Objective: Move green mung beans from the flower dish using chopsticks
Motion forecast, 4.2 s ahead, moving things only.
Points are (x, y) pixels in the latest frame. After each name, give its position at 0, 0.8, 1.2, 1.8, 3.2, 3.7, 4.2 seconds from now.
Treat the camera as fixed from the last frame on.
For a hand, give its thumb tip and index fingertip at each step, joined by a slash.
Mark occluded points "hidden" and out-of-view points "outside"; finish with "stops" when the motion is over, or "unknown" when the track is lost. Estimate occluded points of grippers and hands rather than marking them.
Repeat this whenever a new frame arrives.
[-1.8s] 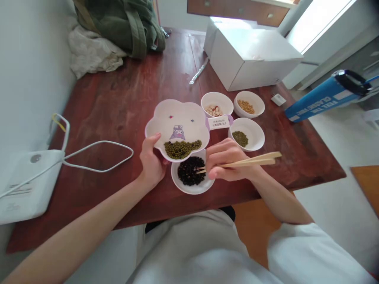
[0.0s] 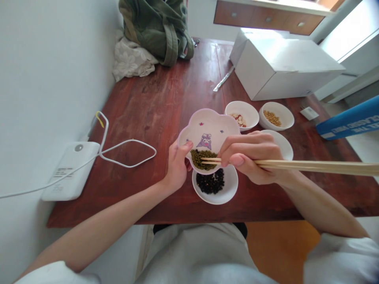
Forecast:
pair of wooden chopsticks: (278, 165) (280, 167) (284, 166) (331, 191) (272, 164) (277, 165) (277, 164)
left hand: (193, 139)/(189, 152) (193, 139)/(190, 152) (192, 139)/(192, 149) (192, 137)/(184, 151) (187, 129)/(186, 139) unknown
right hand: (229, 165)/(226, 171) (227, 163)/(227, 175) (231, 161)/(230, 173) (313, 203)/(273, 203) (284, 151)/(242, 176) (293, 152)/(246, 177) (297, 152)/(245, 175)

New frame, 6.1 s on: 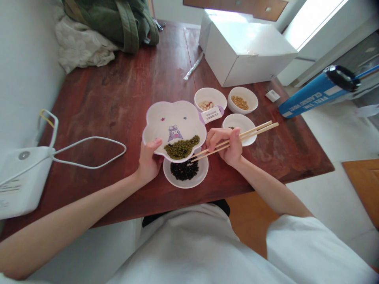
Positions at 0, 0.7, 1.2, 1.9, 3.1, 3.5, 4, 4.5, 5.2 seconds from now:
pair of wooden chopsticks: (233, 141) (230, 143) (246, 142) (234, 156) (228, 146) (231, 147) (230, 148) (242, 143) (232, 139)
left hand: (165, 139)/(160, 146) (172, 145)/(165, 144) (167, 143)/(166, 150) (170, 148)/(170, 143) (169, 148)/(170, 142) (170, 149)/(171, 141) (170, 148)/(170, 143) (169, 148)/(170, 142) (170, 148)/(172, 136)
right hand: (246, 128)/(209, 155) (248, 128)/(211, 157) (271, 124)/(232, 161) (233, 146)/(206, 166) (231, 129)/(208, 158) (225, 135)/(208, 159) (226, 136)/(209, 162) (241, 130)/(216, 154) (226, 126)/(208, 154)

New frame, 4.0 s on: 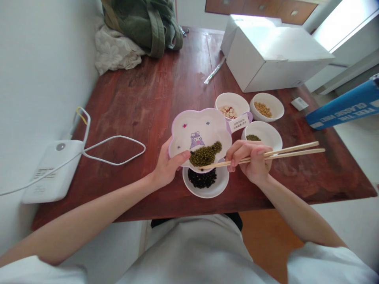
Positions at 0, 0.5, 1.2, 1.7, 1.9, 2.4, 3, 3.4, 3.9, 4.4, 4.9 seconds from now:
pair of wooden chopsticks: (259, 158) (275, 155) (264, 149) (265, 150) (262, 154) (259, 151) (260, 150) (263, 149) (263, 148) (260, 148) (257, 148)
left hand: (191, 152)/(189, 145) (191, 151)/(189, 144) (192, 151)/(193, 139) stops
right hand: (258, 145)/(231, 170) (277, 140)/(240, 163) (258, 135)/(232, 161) (262, 137)/(233, 162) (252, 145)/(229, 164) (252, 142)/(229, 161) (264, 138)/(234, 161) (264, 135)/(235, 159) (261, 136)/(235, 160) (262, 135)/(234, 161) (261, 138)/(233, 162)

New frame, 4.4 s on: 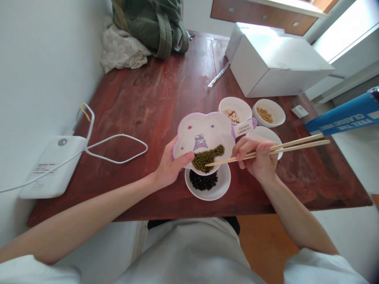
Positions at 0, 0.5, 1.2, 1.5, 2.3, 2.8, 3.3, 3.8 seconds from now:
pair of wooden chopsticks: (264, 152) (261, 153) (262, 154) (263, 155) (259, 158) (258, 157) (257, 155) (298, 157)
right hand: (267, 140)/(237, 164) (266, 142)/(236, 165) (266, 146)/(236, 166) (263, 146)/(235, 167) (254, 155)/(232, 168) (253, 156)/(233, 170) (260, 146)/(236, 164) (278, 143)/(247, 157)

